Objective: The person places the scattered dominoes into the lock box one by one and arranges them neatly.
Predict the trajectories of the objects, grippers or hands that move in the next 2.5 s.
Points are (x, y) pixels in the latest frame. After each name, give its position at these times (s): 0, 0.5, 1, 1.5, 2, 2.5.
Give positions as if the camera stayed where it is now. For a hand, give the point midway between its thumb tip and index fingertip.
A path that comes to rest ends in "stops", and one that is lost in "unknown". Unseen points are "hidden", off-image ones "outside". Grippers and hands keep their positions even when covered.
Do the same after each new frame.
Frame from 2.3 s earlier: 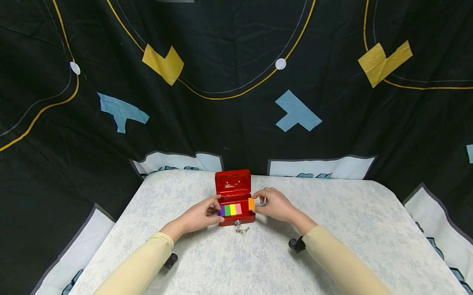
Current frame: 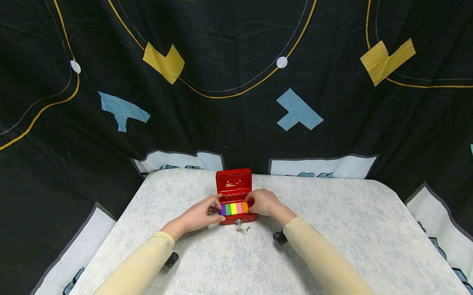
right hand: (242, 206) (241, 207) (241, 206) (241, 205) (246, 198) (263, 198)

